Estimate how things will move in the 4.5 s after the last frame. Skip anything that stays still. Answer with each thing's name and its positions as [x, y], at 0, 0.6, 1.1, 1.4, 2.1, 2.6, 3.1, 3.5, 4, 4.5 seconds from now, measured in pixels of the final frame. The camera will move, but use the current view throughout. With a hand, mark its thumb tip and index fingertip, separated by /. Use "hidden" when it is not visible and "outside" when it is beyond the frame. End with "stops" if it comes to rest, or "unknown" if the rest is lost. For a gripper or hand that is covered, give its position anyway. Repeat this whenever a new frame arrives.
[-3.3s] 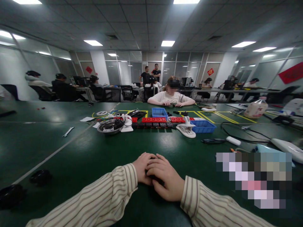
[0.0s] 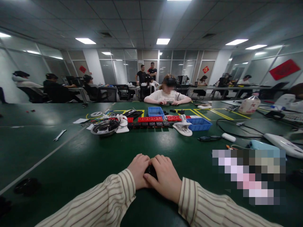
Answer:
black plastic screw cap: [151, 170] [149, 176] [150, 171] [148, 174] [150, 173] [148, 176] [150, 171] [148, 172] [152, 171] [148, 172]
left hand: [154, 184]/[152, 167] [150, 188]/[156, 161] [155, 186]/[153, 168] [151, 185]/[155, 171] [153, 185]/[155, 170] [151, 188]/[156, 165] [152, 185]/[154, 169] [149, 184]/[154, 170] [156, 187]/[156, 165] [150, 186]/[155, 171]
right hand: [146, 175]/[150, 167] [151, 184]/[143, 179] [147, 177]/[149, 169] [153, 183]/[149, 186] [148, 176]/[148, 171] [151, 186]/[147, 184] [148, 175]/[151, 169] [152, 182]/[147, 183] [146, 176]/[152, 168] [155, 184]/[148, 185]

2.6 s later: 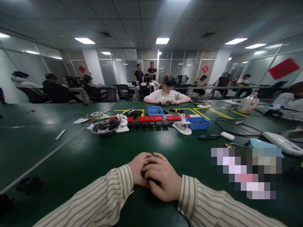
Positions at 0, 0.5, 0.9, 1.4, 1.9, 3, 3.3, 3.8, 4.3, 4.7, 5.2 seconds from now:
black plastic screw cap: [148, 174] [150, 169] [148, 170] [152, 168] [148, 170] [150, 173] [151, 170] [148, 171] [150, 169] [149, 172] [151, 168]
left hand: [151, 185]/[155, 163] [152, 182]/[154, 167] [149, 181]/[153, 168] [156, 185]/[156, 163] [150, 183]/[155, 169] [153, 184]/[157, 163] [155, 187]/[153, 165] [150, 183]/[154, 172] [155, 188]/[154, 164] [149, 184]/[153, 170] [155, 184]/[151, 166]
right hand: [151, 183]/[146, 181] [147, 173]/[151, 167] [152, 179]/[147, 180] [146, 173]/[152, 166] [154, 181]/[148, 182] [151, 179]/[145, 176] [145, 176]/[151, 167] [152, 183]/[148, 185] [143, 178]/[150, 167] [150, 178]/[147, 173] [145, 175]/[151, 166]

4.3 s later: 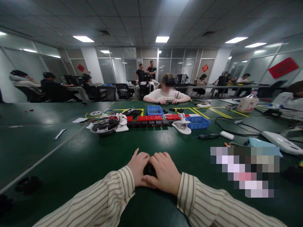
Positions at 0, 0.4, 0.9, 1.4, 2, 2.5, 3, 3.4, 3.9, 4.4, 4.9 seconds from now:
left hand: [155, 188]/[153, 164] [149, 183]/[153, 169] [154, 183]/[151, 165] [151, 181]/[154, 167] [152, 179]/[154, 165] [151, 184]/[156, 161] [151, 181]/[154, 167] [151, 186]/[156, 166] [153, 181]/[152, 167] [151, 184]/[155, 168] [155, 183]/[156, 167]
right hand: [143, 178]/[150, 166] [150, 178]/[147, 173] [144, 174]/[150, 165] [154, 181]/[149, 183] [147, 172]/[150, 166] [151, 180]/[145, 173] [150, 175]/[149, 171] [152, 188]/[148, 185] [148, 171]/[151, 168] [153, 181]/[149, 184] [145, 173]/[151, 168]

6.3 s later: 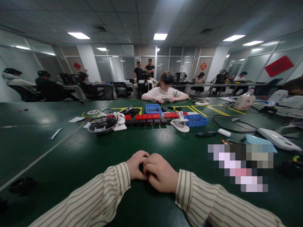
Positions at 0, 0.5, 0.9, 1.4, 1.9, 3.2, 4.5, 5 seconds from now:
black plastic screw cap: [146, 167] [149, 166] [146, 169] [149, 167] [146, 169] [148, 158] hidden outside
left hand: [148, 178]/[151, 166] [153, 181]/[152, 164] [148, 179]/[152, 164] [152, 178]/[151, 162] [148, 181]/[153, 167] [139, 149]/[136, 142] unknown
right hand: [151, 176]/[145, 177] [144, 171]/[148, 164] [154, 177]/[146, 174] [143, 173]/[147, 164] [150, 179]/[146, 184] [150, 160]/[149, 148] unknown

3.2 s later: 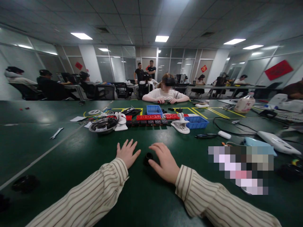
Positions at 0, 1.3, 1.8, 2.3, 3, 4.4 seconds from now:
black plastic screw cap: [149, 158] hidden outside hidden hidden hidden

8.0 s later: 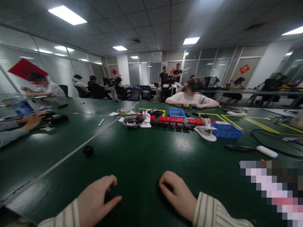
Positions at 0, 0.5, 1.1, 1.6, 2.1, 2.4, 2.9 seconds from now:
black round fitting with cap: [108, 188] [183, 163] [177, 152] [174, 156] [169, 155] [169, 157] [173, 158]
left hand: [117, 194]/[115, 187] [181, 173]/[185, 143] [174, 152]/[175, 135] [174, 167]/[173, 157] [166, 171]/[171, 163] [166, 174]/[173, 160] [171, 172]/[171, 159]
right hand: [163, 185]/[162, 191] [177, 167]/[173, 156] [174, 162]/[172, 151] [171, 158]/[172, 153] [172, 167]/[169, 171] [172, 167]/[165, 165] [166, 160]/[170, 157]

